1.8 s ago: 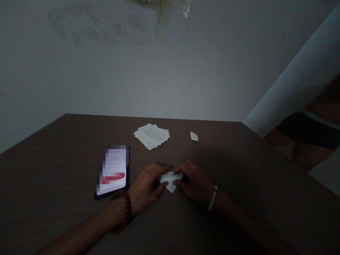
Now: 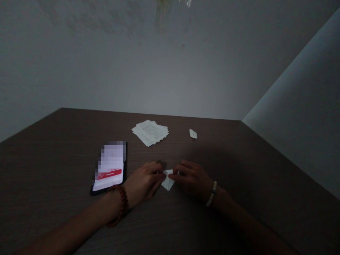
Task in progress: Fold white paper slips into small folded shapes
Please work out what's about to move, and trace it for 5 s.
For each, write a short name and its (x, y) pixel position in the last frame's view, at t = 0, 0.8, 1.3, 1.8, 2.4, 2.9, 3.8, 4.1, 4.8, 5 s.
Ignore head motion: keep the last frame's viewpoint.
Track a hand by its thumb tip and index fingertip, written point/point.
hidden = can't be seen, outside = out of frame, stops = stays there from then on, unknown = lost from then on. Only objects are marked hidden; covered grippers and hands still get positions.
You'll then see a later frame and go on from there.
left hand: (164, 179)/(165, 183) (165, 177)/(166, 180) (164, 178)/(165, 182) (161, 185)/(169, 182) (158, 185)/(165, 181) (158, 183)/(156, 184) (160, 190)/(169, 180) (160, 192)/(168, 182) (159, 190)/(168, 180) (159, 192)/(172, 179)
right hand: (175, 179)/(170, 179) (175, 175)/(176, 175) (175, 176)/(174, 178) (177, 183)/(175, 181) (175, 182)/(171, 180) (173, 182)/(170, 179) (176, 177)/(176, 176) (175, 177)/(175, 176) (183, 180)/(179, 177) (182, 178)/(179, 179)

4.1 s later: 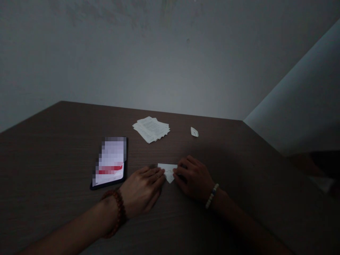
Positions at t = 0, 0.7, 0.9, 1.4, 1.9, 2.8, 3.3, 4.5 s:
left hand: (159, 189)/(168, 179) (159, 187)/(168, 177) (159, 188)/(172, 177) (159, 189)/(172, 177) (160, 189)/(171, 176) (159, 189)/(167, 181) (158, 186)/(166, 181) (163, 178)/(170, 174)
right hand: (175, 175)/(175, 174) (183, 177)/(178, 174) (181, 176)/(179, 177) (184, 175)/(182, 176) (179, 183)/(173, 180) (178, 185)/(174, 184) (184, 181)/(180, 181) (173, 174)/(174, 170)

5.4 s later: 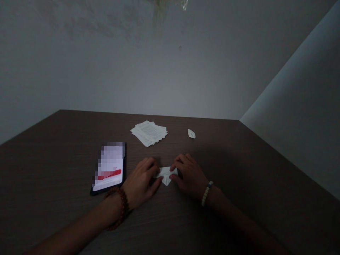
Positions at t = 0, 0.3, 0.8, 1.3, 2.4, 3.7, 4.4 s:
left hand: (160, 177)/(160, 176) (162, 178)/(159, 176) (161, 178)/(164, 166) (157, 173)/(159, 174) (160, 184)/(156, 188) (163, 178)/(161, 180) (163, 178)/(162, 180)
right hand: (172, 177)/(172, 172) (171, 176)/(171, 172) (172, 177)/(172, 173) (172, 173)/(170, 173) (173, 182)/(173, 181) (171, 178)/(172, 177) (176, 177)/(176, 175)

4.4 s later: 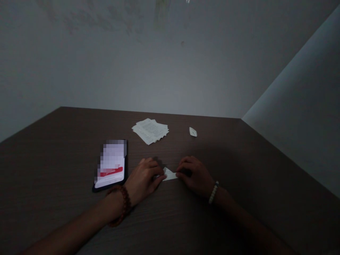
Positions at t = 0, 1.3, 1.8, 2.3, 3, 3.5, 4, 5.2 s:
folded white paper slip: (169, 174) (165, 171) (163, 171) (167, 170) (169, 166) stops
left hand: (164, 176)/(164, 178) (157, 179)/(164, 181) (150, 177)/(151, 180) (152, 177)/(157, 174) (155, 183)/(163, 176) (155, 183)/(164, 175) (155, 183)/(162, 176) (161, 172)/(163, 170)
right hand: (178, 174)/(177, 173) (178, 188)/(170, 181) (178, 187)/(169, 181) (178, 183)/(173, 179) (182, 176)/(176, 169) (180, 180)/(168, 171) (187, 175)/(177, 169) (176, 169)/(175, 164)

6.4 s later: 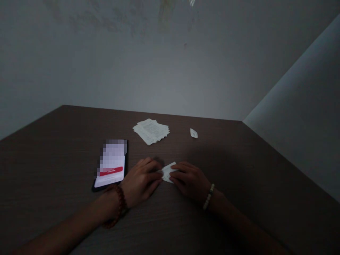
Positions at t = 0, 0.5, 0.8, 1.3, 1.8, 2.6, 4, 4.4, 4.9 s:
left hand: (160, 178)/(164, 179) (160, 179)/(162, 182) (160, 178)/(162, 181) (161, 177)/(161, 179) (155, 176)/(160, 178) (155, 181)/(162, 177) (155, 184)/(164, 176) (157, 185)/(165, 176) (163, 188)/(170, 184)
right hand: (172, 179)/(169, 178) (173, 182)/(169, 180) (173, 184)/(169, 181) (173, 189)/(165, 184) (174, 188)/(165, 180) (174, 187)/(166, 179) (183, 176)/(175, 165) (183, 178)/(175, 166) (177, 176)/(173, 165)

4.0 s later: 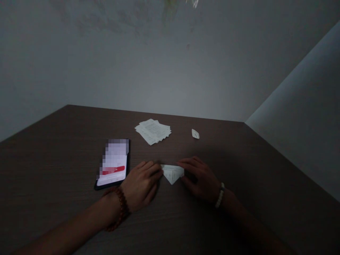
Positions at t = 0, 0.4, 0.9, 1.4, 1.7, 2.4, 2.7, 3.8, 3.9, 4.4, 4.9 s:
left hand: (156, 184)/(165, 176) (158, 185)/(166, 177) (164, 188)/(171, 184) (164, 188)/(170, 182) (165, 184)/(168, 183) (164, 184)/(168, 183) (164, 186)/(165, 187) (164, 188)/(175, 184) (164, 188)/(175, 185) (164, 187)/(173, 181) (164, 187)/(174, 182)
right hand: (184, 177)/(177, 165) (184, 179)/(176, 167) (178, 177)/(175, 165) (182, 180)/(174, 171) (184, 183)/(174, 175) (178, 180)/(175, 177) (179, 180)/(176, 180) (175, 178)/(176, 178) (174, 177)/(175, 178) (183, 180)/(176, 178) (182, 183)/(176, 180)

